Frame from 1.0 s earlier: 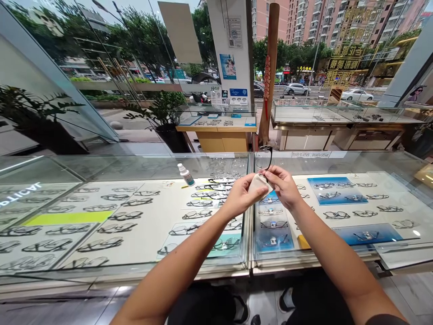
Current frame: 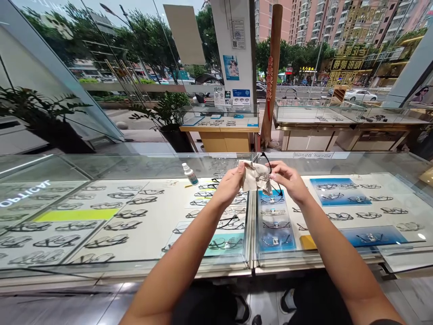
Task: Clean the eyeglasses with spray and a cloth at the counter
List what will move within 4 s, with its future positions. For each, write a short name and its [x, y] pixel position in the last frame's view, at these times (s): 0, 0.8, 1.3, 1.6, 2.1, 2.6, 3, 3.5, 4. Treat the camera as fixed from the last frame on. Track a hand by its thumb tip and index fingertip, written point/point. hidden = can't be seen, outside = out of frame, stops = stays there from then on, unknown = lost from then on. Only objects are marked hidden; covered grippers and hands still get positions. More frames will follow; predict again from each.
black half-rim eyeglasses: [268, 173] [263, 178] [266, 179] [260, 184] [288, 160] [290, 160] [286, 161] [281, 141] [272, 155]
beige cleaning cloth: [256, 177] [253, 180] [255, 179] [250, 177] [256, 189] [251, 183] [240, 170] [216, 131] [230, 154]
left hand: [244, 161]/[255, 177] [263, 179]/[259, 177] [262, 178]/[260, 174] [251, 166]/[252, 176] [256, 173]/[253, 174] [255, 188]/[250, 173] [251, 179]/[242, 177] [233, 126]/[238, 126] [261, 164]/[257, 127]
right hand: [268, 175]/[271, 179] [260, 183]/[266, 190] [264, 179]/[267, 186] [256, 186]/[259, 192] [289, 158]/[288, 162] [290, 158]/[289, 161] [288, 161]/[287, 164] [279, 141]/[282, 147] [270, 154]/[275, 162]

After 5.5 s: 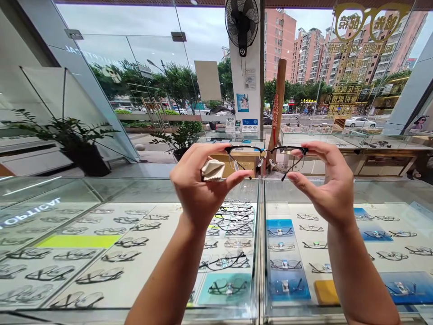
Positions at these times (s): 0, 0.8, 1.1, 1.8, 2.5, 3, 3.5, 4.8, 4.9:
beige cleaning cloth: [213, 170] [216, 169] [218, 170] [221, 169] [222, 165] [224, 165] [224, 165] [221, 169] [221, 169]
left hand: [252, 173]/[233, 148] [252, 166]/[229, 146] stops
right hand: [287, 173]/[299, 145] [285, 166]/[298, 146] stops

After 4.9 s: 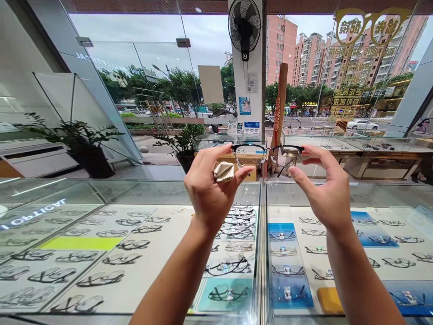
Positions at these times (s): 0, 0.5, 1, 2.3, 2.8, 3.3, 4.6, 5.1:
left hand: [256, 168]/[235, 148] [257, 169]/[235, 152] [255, 165]/[237, 148] [254, 164]/[224, 140] [260, 169]/[233, 143] [262, 169]/[234, 138] [259, 165]/[238, 146] [257, 166]/[239, 146]
right hand: [290, 167]/[299, 146] [290, 165]/[299, 147] [292, 166]/[303, 143] [297, 163]/[297, 143] [307, 154]/[296, 149] [306, 153]/[294, 150] [303, 151]/[294, 159] [304, 151]/[294, 157]

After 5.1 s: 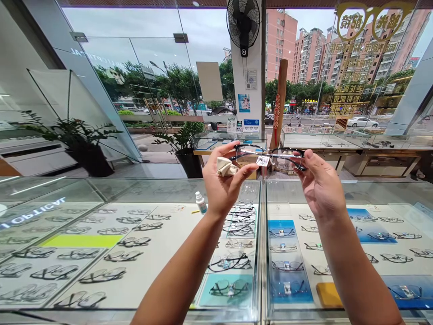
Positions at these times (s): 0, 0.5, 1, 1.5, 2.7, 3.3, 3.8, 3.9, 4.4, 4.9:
black half-rim eyeglasses: [270, 156] [270, 157] [269, 157] [269, 157] [270, 157] [272, 164] [274, 164] [273, 160] [242, 205] [229, 231]
beige cleaning cloth: [226, 167] [226, 167] [225, 167] [224, 167] [226, 165] [232, 163] [249, 180] [251, 184] [204, 176] [210, 192]
left hand: [257, 164]/[239, 144] [258, 164]/[240, 143] [257, 163]/[238, 144] [258, 163]/[237, 144] [256, 164]/[240, 144] [257, 162]/[252, 145] [261, 165]/[267, 178] [266, 166]/[274, 183] [218, 170]/[213, 174] [221, 188]/[216, 192]
right hand: [304, 148]/[293, 154] [303, 148]/[294, 153] [304, 148]/[294, 153] [302, 149]/[292, 153] [305, 150]/[296, 152] [276, 173]/[276, 165] [273, 179]/[271, 176] [274, 177]/[272, 175] [244, 215]/[246, 219] [231, 248]/[237, 247]

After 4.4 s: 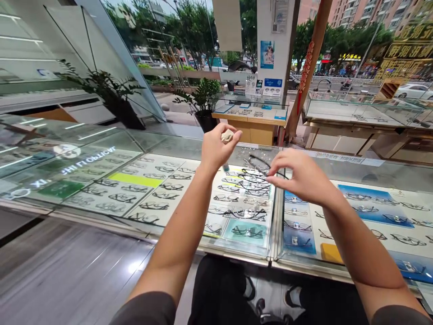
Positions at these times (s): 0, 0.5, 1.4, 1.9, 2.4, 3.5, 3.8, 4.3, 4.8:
black half-rim eyeglasses: [265, 168] [247, 191] hidden hidden hidden hidden hidden hidden hidden
beige cleaning cloth: [227, 136] [232, 154] [235, 157] [246, 175] [249, 179] [273, 168] [272, 173] stops
thin black eyeglasses with tag: [246, 213] [246, 213] [246, 207] [243, 204] [248, 198] [290, 170] stops
left hand: [241, 132]/[235, 136] [242, 151]/[237, 155] [246, 158]/[241, 160] [249, 182]/[249, 183] [248, 186]/[249, 187] [292, 172]/[286, 173] [289, 175]/[286, 176] [285, 171]/[284, 173] [288, 174]/[285, 178]
right hand: [266, 178]/[268, 182] [249, 204]/[254, 204] [246, 210]/[251, 214] [246, 208]/[250, 210] [245, 201]/[251, 199] [289, 173]/[294, 178] [290, 176]/[293, 182] [303, 166]/[301, 173] [295, 170]/[312, 161]

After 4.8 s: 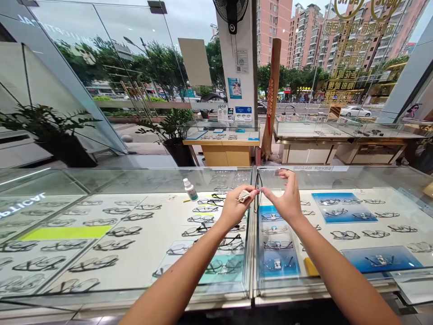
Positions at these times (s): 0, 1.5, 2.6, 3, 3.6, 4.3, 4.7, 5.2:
beige cleaning cloth: [244, 196] [235, 190] [204, 178] hidden hidden hidden hidden hidden
thin black eyeglasses with tag: [258, 189] [255, 187] [277, 184] [277, 184] [277, 185] [269, 184] [260, 197] [256, 200]
small spray bottle: [191, 190] [191, 190] [191, 190] [191, 190] [187, 184] [228, 197] [235, 197] [232, 198]
left hand: [257, 191]/[257, 195] [249, 182]/[248, 186] [190, 162]/[206, 178] unknown
right hand: [264, 185]/[278, 174] [273, 192]/[269, 180] [264, 189]/[262, 183] [266, 188]/[264, 182] [267, 185]/[263, 182] [261, 188]/[259, 190] [253, 199]/[251, 205] [247, 208]/[247, 212]

